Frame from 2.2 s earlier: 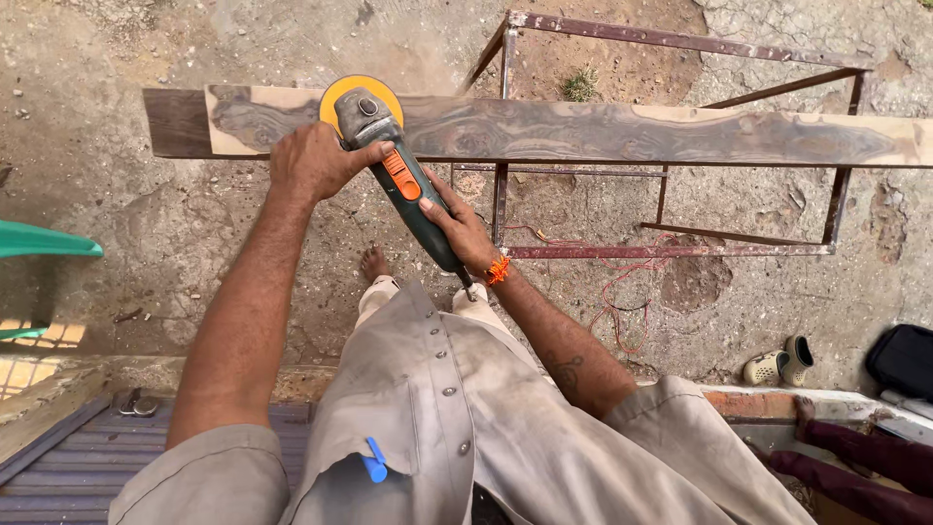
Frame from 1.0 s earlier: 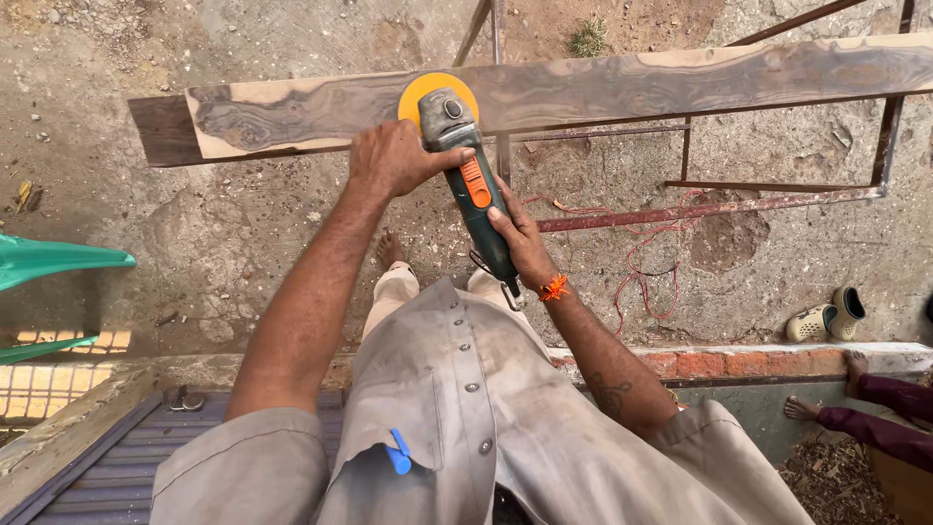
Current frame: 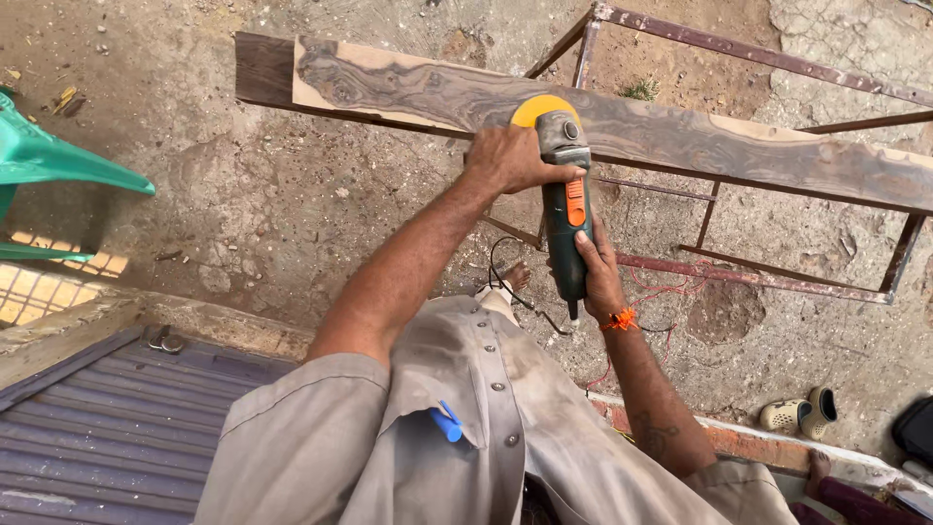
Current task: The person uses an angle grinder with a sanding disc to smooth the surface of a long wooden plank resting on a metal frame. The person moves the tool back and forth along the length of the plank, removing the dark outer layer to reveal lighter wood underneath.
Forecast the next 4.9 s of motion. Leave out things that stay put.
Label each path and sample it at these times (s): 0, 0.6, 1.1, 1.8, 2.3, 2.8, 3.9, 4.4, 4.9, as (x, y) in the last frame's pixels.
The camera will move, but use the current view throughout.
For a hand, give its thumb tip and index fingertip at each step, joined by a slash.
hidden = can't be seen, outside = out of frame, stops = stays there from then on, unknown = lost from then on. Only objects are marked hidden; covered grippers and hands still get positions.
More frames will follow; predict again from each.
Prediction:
green angle grinder with yellow disc: (564, 197) (412, 126) (709, 177) (700, 201) (658, 194) outside (910, 204) outside (852, 193)
left hand: (572, 178)/(518, 164) (406, 103)/(356, 109) (733, 157)/(673, 136) (713, 188)/(652, 181) (653, 181)/(598, 185) outside/(902, 219) (928, 190)/(860, 176) outside (857, 181)/(793, 177)
right hand: (575, 234)/(579, 202) (436, 169)/(445, 131) (720, 221)/(722, 192) (724, 244)/(719, 213) (700, 240)/(690, 203) outside (931, 242)/(918, 215) outside (884, 233)/(872, 200)

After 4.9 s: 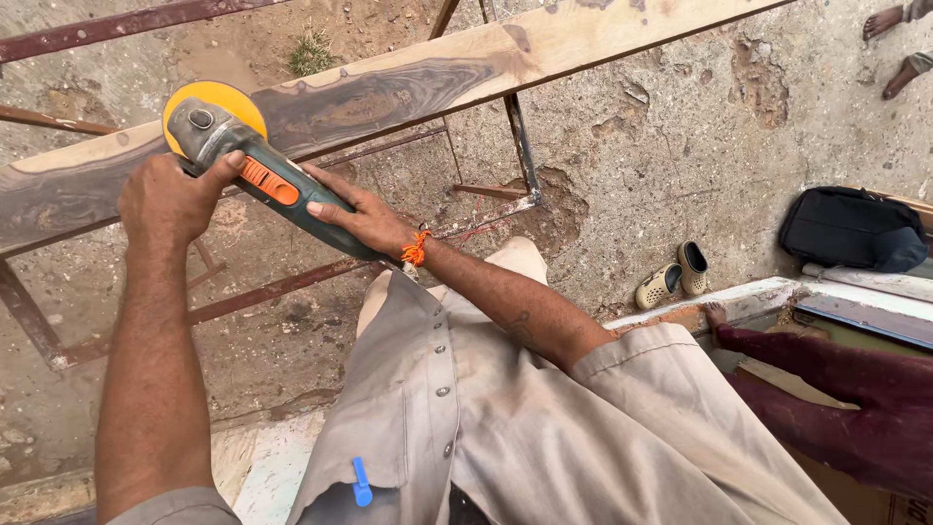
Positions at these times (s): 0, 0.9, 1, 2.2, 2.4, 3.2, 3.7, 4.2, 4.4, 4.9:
green angle grinder with yellow disc: (265, 175) (775, 23) (760, 35) (800, 8) (823, 14) (676, 70) (539, 110) (561, 88) (692, 50) (821, 12)
left hand: (252, 161)/(203, 183) outside (787, 3)/(712, 7) outside outside (691, 43)/(619, 51) (538, 90)/(476, 109) (564, 65)/(496, 88) (704, 25)/(633, 32) outside
right hand: (316, 209)/(309, 166) (800, 51)/(780, 33) (783, 66)/(761, 50) (821, 38)/(804, 21) (847, 43)/(828, 27) (707, 99)/(690, 73) (581, 136)/(564, 105) (604, 116)/(586, 86) (724, 79)/(708, 55) (850, 39)/(828, 24)

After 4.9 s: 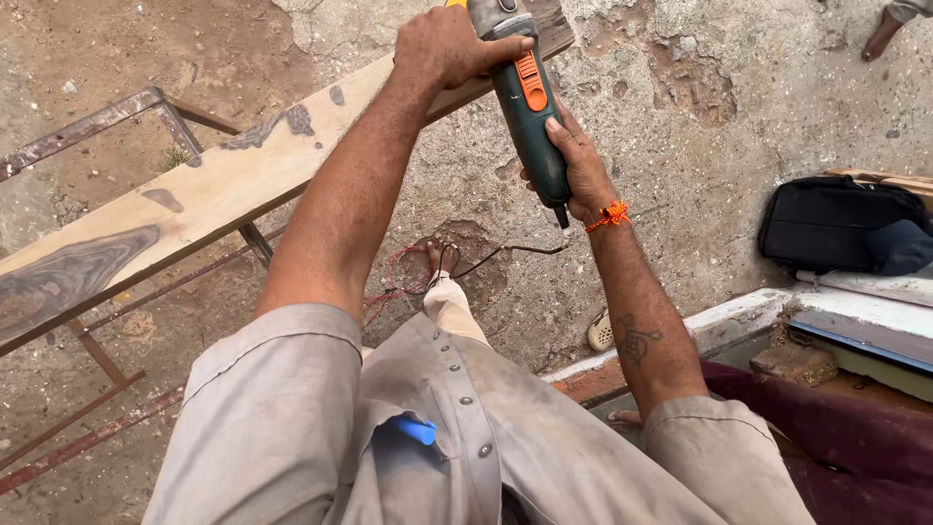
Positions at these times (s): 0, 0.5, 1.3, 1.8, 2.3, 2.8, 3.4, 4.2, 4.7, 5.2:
green angle grinder with yellow disc: (523, 90) (343, 176) (114, 309) (461, 123) (465, 149) (142, 311) outside outside outside outside
left hand: (523, 58)/(463, 53) (330, 148)/(279, 151) (90, 295)/(86, 324) (453, 92)/(399, 103) (461, 121)/(411, 116) (99, 299)/(89, 285) outside outside outside outside
right hand: (547, 123)/(546, 97) (375, 206)/(376, 171) (169, 329)/(165, 285) (494, 154)/(490, 122) (489, 185)/(484, 154) (174, 339)/(187, 295) outside (29, 443)/(54, 397) outside outside

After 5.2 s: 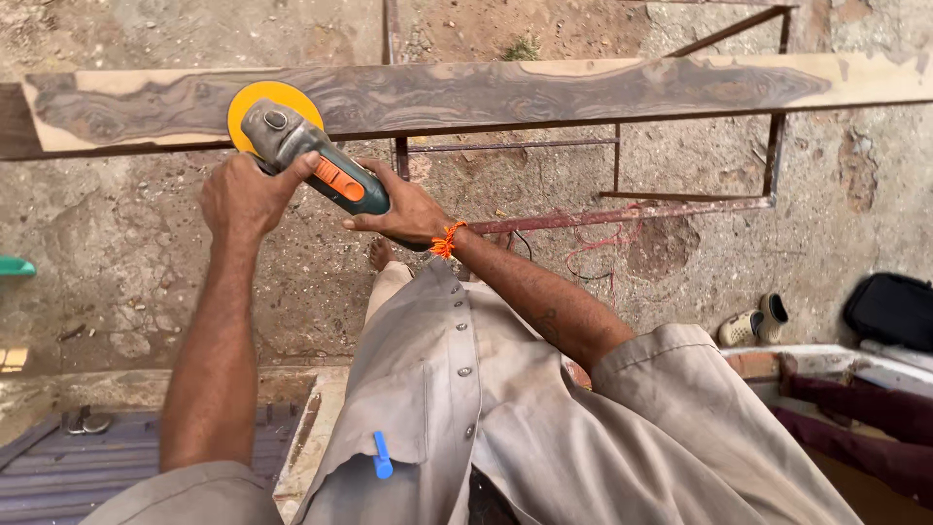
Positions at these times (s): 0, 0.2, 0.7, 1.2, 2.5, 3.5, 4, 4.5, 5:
green angle grinder with yellow disc: (318, 163) (480, 162) (761, 305) (773, 295) (776, 247) (366, 160) (391, 179) (284, 176) (59, 172)
long wooden plank: (539, 93) (539, 93) (541, 100) (586, 42) (651, 116) (571, 128) stops
left hand: (324, 162)/(276, 184) (495, 190)/(435, 183) (598, 134)/(635, 54) (647, 13)/(607, 11) (733, 131)/(708, 115) (363, 146)/(320, 153) (383, 159)/(341, 161) (273, 156)/(240, 159) (36, 156)/(11, 184)
right hand: (354, 217)/(365, 156) (478, 221)/(506, 160) (741, 311)/(756, 303) (754, 303)/(768, 297) (751, 264)/(771, 248) (361, 190)/(379, 134) (415, 218)/(422, 192) (310, 215)/(320, 176) (100, 212)/(116, 167)

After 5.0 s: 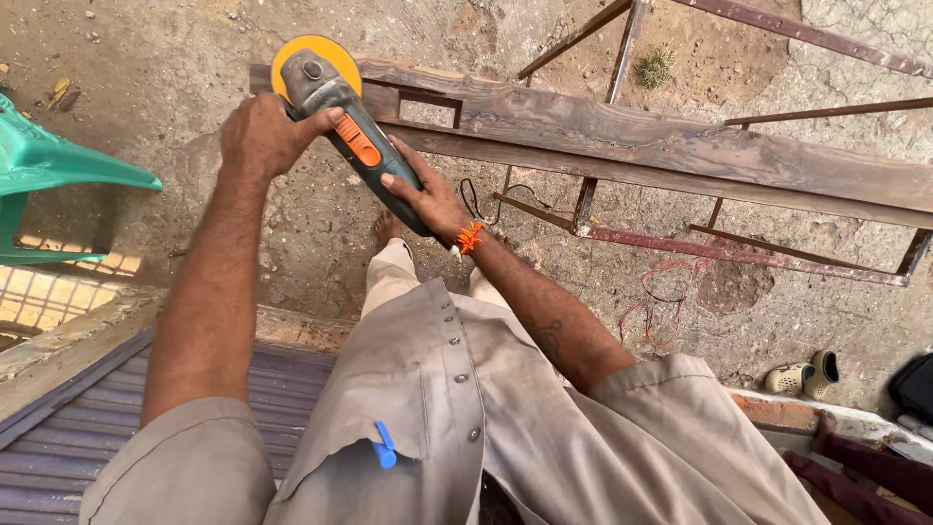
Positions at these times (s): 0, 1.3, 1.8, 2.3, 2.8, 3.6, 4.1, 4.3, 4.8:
green angle grinder with yellow disc: (353, 136) (402, 164) (761, 245) (592, 163) (776, 199) (694, 175) (737, 207) (770, 215) (516, 175)
left hand: (346, 119)/(297, 135) (404, 156)/(355, 165) (788, 232)/(727, 205) (598, 157)/(542, 154) (795, 185)/(734, 161) (710, 161)/(648, 156) (756, 192)/(690, 176) (798, 198)/(734, 171) (520, 166)/(465, 168)
right hand: (388, 180)/(395, 138) (438, 209)/(444, 169) (768, 280)/(761, 257) (620, 216)/(620, 179) (782, 238)/(783, 211) (709, 215)/(707, 185) (748, 244)/(741, 217) (779, 243)/(757, 225) (556, 212)/(550, 178)

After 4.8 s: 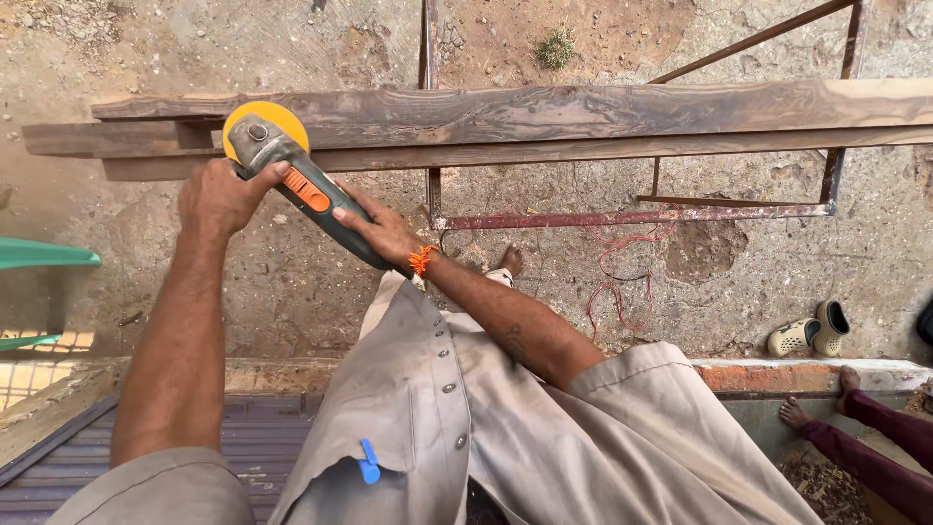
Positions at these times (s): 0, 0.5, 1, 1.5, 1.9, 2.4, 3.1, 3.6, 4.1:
green angle grinder with yellow disc: (302, 182) (625, 191) (560, 177) (316, 172) (505, 191) (445, 189) (516, 193) (180, 151) (233, 215)
left hand: (301, 172)/(259, 186) (640, 174)/(587, 160) (573, 156)/(518, 143) (310, 157)/(268, 173) (503, 179)/(457, 177) (447, 175)/(401, 181) (519, 176)/(475, 158) (158, 135)/(131, 156) (207, 206)/(195, 239)
right hand: (345, 211)/(347, 178) (643, 224)/(636, 203) (583, 205)/(574, 188) (350, 207)/(355, 171) (522, 235)/(529, 201) (471, 228)/(477, 196) (528, 228)/(527, 208) (201, 185)/(218, 148) (272, 243)/(280, 210)

